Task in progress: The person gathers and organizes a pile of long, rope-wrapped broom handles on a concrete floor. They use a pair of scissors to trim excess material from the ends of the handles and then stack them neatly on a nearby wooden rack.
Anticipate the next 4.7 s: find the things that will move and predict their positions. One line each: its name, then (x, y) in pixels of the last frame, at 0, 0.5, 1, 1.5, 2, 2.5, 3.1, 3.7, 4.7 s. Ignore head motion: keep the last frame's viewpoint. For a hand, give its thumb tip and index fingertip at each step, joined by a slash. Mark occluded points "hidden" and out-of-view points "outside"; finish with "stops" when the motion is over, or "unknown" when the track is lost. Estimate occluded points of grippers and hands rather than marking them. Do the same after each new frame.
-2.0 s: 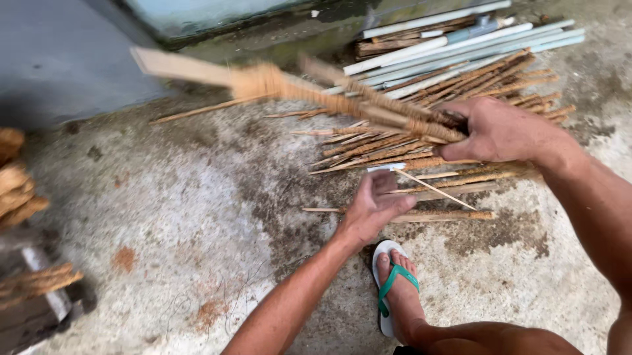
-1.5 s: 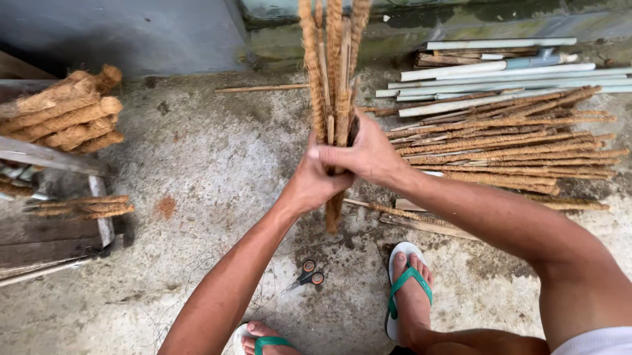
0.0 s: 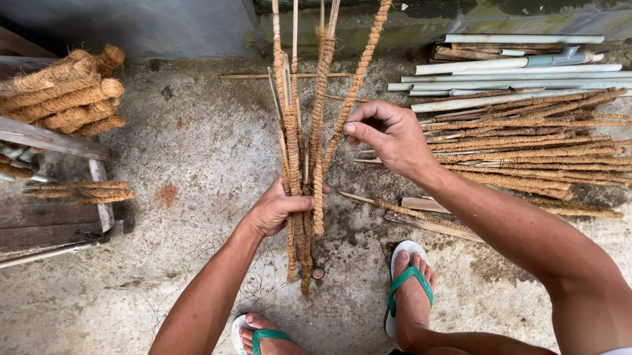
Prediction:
bundle of rope-wrapped sticks: (301, 163) (307, 181) (304, 179) (289, 134) (252, 87) (258, 131) (261, 124) (246, 160) (132, 165)
single thin rope-wrapped stick: (351, 99) (347, 122) (363, 115) stops
left hand: (314, 202)/(315, 172) (323, 199)/(328, 191) (321, 210)/(315, 201) (307, 182)/(298, 173) (289, 146)/(288, 136) (290, 179)/(264, 142) (282, 169)/(276, 161) (280, 181)/(279, 178) (90, 168)/(103, 158)
right hand: (349, 130)/(348, 127) (348, 157)/(349, 156) (376, 188)/(376, 190) (333, 221)/(330, 175) (231, 151)/(232, 102) (244, 203)/(239, 128) (248, 199)/(242, 134) (325, 228)/(317, 191) (171, 186)/(182, 174)

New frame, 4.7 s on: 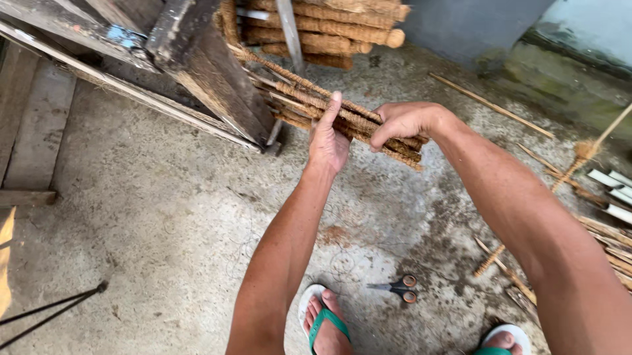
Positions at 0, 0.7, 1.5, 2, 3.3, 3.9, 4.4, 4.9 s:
bundle of rope-wrapped sticks: (326, 110) (283, 94) (274, 104) stops
single thin rope-wrapped stick: (563, 179) (563, 179) (563, 179) (549, 186) (361, 122) (277, 80) (310, 86) (310, 86)
left hand: (334, 101)/(331, 95) (264, 67)/(274, 73) (278, 126)/(279, 123) (372, 151)/(368, 145) (399, 126)/(409, 142) (273, 67)/(278, 75) (441, 137)/(439, 103) (524, 252)/(529, 238)
right hand: (375, 150)/(381, 144) (312, 121)/(291, 78) (298, 111)/(297, 85) (553, 155)/(567, 149) (508, 174)/(497, 161) (600, 202)/(598, 197) outside outside

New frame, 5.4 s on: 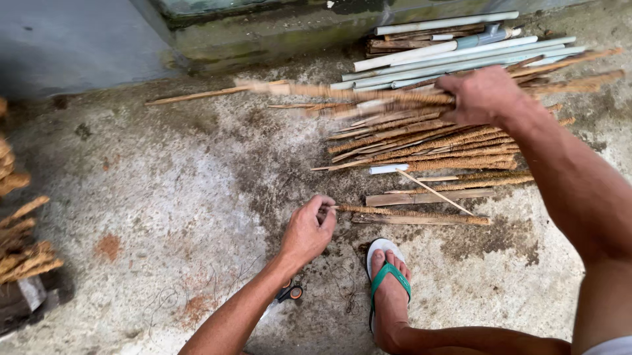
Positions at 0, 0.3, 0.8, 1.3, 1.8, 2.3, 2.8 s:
bundle of rope-wrapped sticks and bamboo slats: (444, 96) (408, 53) (220, 111) (169, 172) (169, 161) (161, 160) (161, 163)
left hand: (332, 213)/(333, 206) (351, 193)/(326, 163) (257, 183)/(229, 153) (241, 236)/(176, 175) (217, 215)/(187, 181) (212, 209)/(200, 192) (219, 200)/(213, 195)
right hand: (444, 117)/(449, 99) (405, 93)/(408, 65) (195, 169)/(191, 154) (171, 240)/(156, 174) (177, 231)/(151, 156) (155, 237)/(139, 139) (141, 141)/(129, 131)

